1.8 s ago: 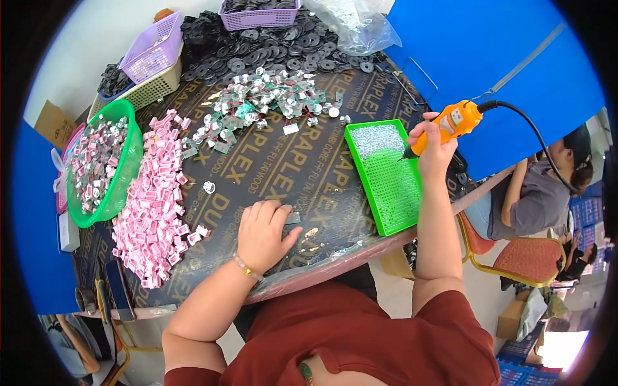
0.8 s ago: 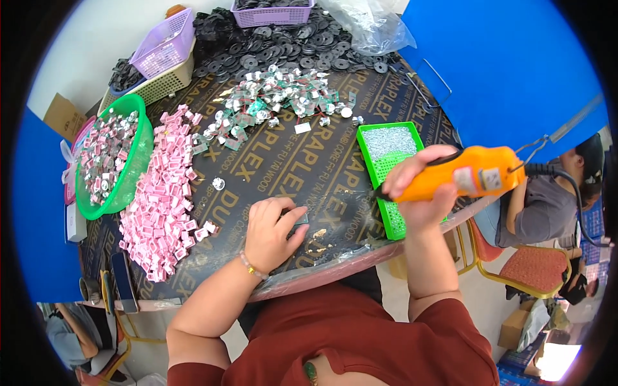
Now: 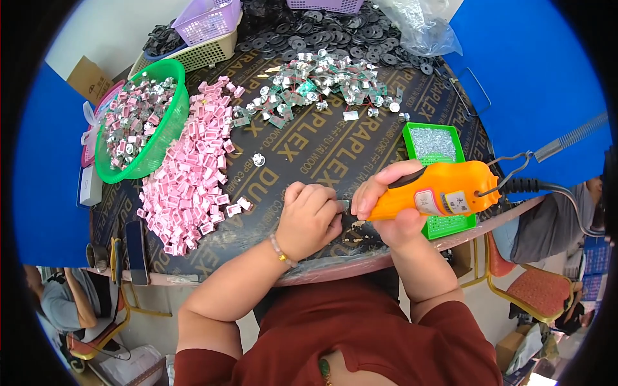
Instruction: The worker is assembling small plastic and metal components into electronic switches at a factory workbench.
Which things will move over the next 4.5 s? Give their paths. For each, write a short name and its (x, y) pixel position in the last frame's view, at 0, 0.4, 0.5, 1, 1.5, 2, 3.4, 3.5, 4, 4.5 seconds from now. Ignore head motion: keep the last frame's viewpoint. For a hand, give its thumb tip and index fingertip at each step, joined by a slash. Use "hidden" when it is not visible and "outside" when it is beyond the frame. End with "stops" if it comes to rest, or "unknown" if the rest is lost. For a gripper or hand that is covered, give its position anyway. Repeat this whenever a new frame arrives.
orange electric screwdriver: (435, 191) (425, 191) (426, 187) (419, 179) (391, 183) (406, 172) (486, 213) (492, 211) (503, 197) (489, 200)
green circuit board on pink housing: (344, 206) (342, 206) (342, 206) (341, 204) hidden hidden (136, 135) hidden hidden hidden
left hand: (336, 218)/(339, 210) (339, 219)/(339, 207) (341, 218)/(340, 200) (336, 213)/(337, 200) (339, 213)/(338, 198) (335, 211)/(334, 200) (157, 126)/(142, 122) (135, 123)/(114, 114) (235, 195)/(233, 180) (256, 209)/(256, 201)
right hand: (416, 216)/(385, 174) (394, 219)/(373, 177) (397, 212)/(376, 172) (381, 203)/(369, 166) (341, 203)/(347, 179) (373, 197)/(358, 161) (470, 228)/(458, 190) (473, 226)/(461, 188) (487, 206)/(477, 173) (482, 213)/(468, 174)

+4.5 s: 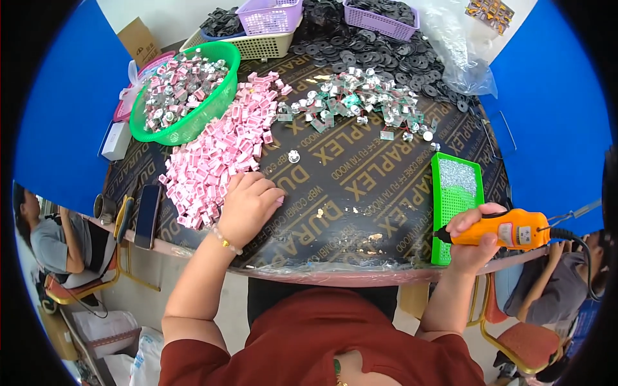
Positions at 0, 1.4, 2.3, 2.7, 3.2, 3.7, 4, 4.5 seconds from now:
orange electric screwdriver: (502, 231) (521, 187) (526, 216) (462, 194) (450, 194) (446, 193) (458, 201) (468, 209)
pink plastic housing: (280, 200) (375, 211) hidden hidden hidden hidden hidden hidden
green circuit board with wired LED: hidden (380, 141) (365, 215) (362, 219) (363, 215) (363, 216) (363, 213) (369, 210)
left hand: (281, 202)/(284, 194) (382, 154)/(377, 140) (363, 223)/(364, 211) (364, 226)/(362, 214) (363, 224)/(360, 212) (363, 225)/(359, 213) (365, 220)/(365, 205) (363, 220)/(363, 214)
right hand: (495, 240)/(486, 205) (503, 180)/(503, 174) (516, 217)/(510, 187) (427, 204)/(425, 169) (422, 205)/(419, 169) (414, 206)/(410, 170) (426, 213)/(422, 174) (448, 228)/(425, 184)

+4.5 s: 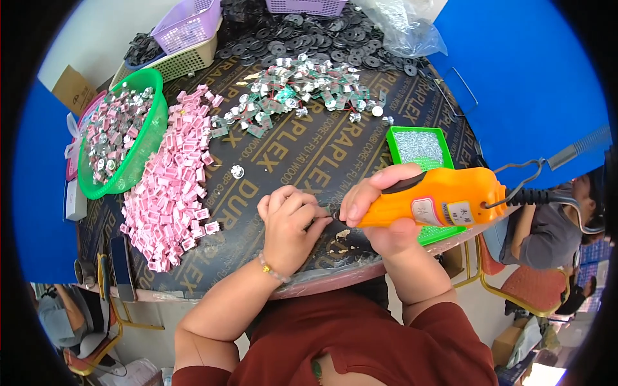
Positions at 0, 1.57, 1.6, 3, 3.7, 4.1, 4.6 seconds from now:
orange electric screwdriver: (435, 200) (409, 175) (408, 174) (485, 140) (508, 170) (435, 195) (409, 186)
right hand: (413, 230)/(378, 178) (372, 200)/(358, 159) (372, 199)/(358, 160) (468, 133)/(467, 128) (498, 174)/(480, 145) (427, 223)/(387, 175) (394, 214)/(366, 169)

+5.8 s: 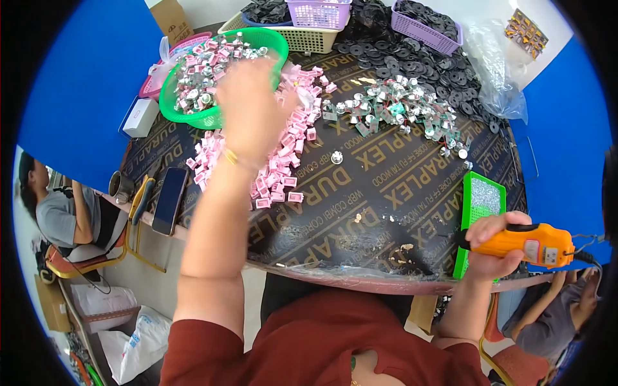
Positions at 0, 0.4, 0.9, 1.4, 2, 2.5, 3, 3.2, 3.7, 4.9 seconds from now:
orange electric screwdriver: (526, 244) (519, 246) (544, 240) (541, 225) (552, 243) (542, 245) (540, 244) (537, 242) (530, 240) (499, 225)
green circuit board with wired LED: hidden hidden hidden hidden hidden hidden (359, 102) (372, 96) (361, 76) (381, 220)
green circuit board with wired LED: hidden hidden hidden hidden hidden hidden hidden (357, 131) (347, 165) (347, 165)
green circuit board with wired LED: hidden hidden hidden hidden hidden hidden hidden hidden (360, 126) (346, 132)
left hand: (293, 101)/(290, 91) (293, 166)/(300, 159) (370, 215)/(383, 211) (380, 219)/(391, 217) (375, 197)/(377, 188) (359, 129)/(365, 124) (365, 107)/(367, 106) (366, 96)/(368, 97) (357, 78)/(354, 77) (368, 227)/(379, 220)
right hand: (520, 262)/(508, 213) (514, 257)/(508, 218) (535, 234)/(533, 214) (533, 215)/(532, 209) (547, 236)/(546, 221) (538, 253)/(533, 216) (534, 253)/(529, 215) (535, 254)/(526, 213) (531, 252)/(521, 209) (492, 243)/(478, 200)

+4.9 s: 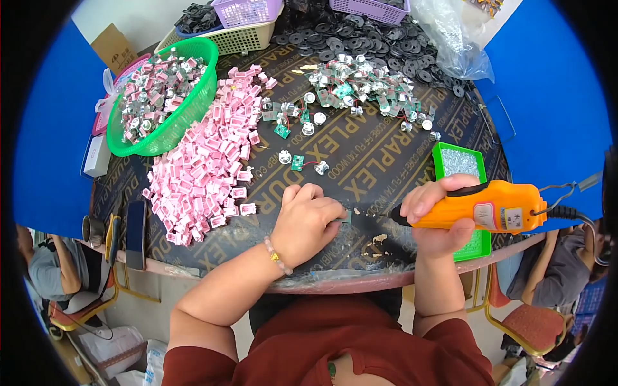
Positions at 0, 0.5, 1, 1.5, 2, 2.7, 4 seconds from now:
orange electric screwdriver: (480, 207) (472, 200) (443, 202) (436, 201) (435, 200) (422, 179) (529, 181)
right hand: (474, 232)/(449, 180) (447, 225)/(427, 168) (420, 224)/(399, 174) (411, 224)/(393, 176) (407, 224)/(388, 177) (368, 205)/(366, 175) (517, 169)/(514, 165)

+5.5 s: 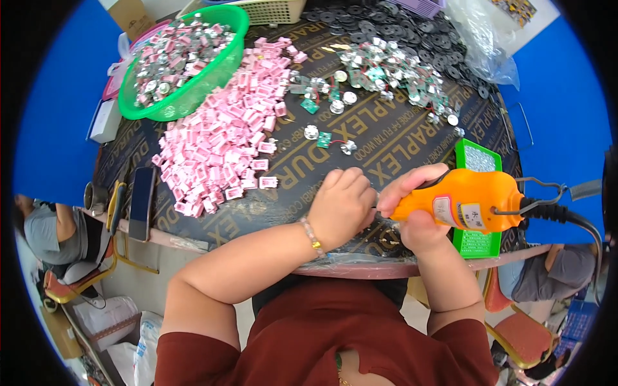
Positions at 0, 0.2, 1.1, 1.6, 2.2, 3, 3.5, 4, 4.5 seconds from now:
orange electric screwdriver: (462, 201) (455, 195) (526, 224) (530, 228) (550, 237) (544, 202) (554, 239) (512, 194) (489, 187)
green circuit board with wired LED: (324, 140) (324, 140) (324, 140) (330, 142) (335, 144) (346, 130) (377, 167) (377, 198) (377, 199)
left hand: (369, 211)/(369, 200) (374, 210)/(371, 201) (318, 137)/(324, 118) (356, 173)/(362, 168) (332, 147)/(326, 134) (335, 131)/(329, 136) (365, 175)/(370, 160) (372, 203)/(379, 192) (369, 203)/(374, 194)
right hand: (413, 217)/(411, 178) (419, 211)/(412, 175) (522, 236)/(511, 191) (526, 240)/(516, 196) (544, 237)/(541, 205) (534, 191)/(532, 183) (553, 245)/(549, 203) (482, 206)/(471, 153) (467, 200)/(454, 152)

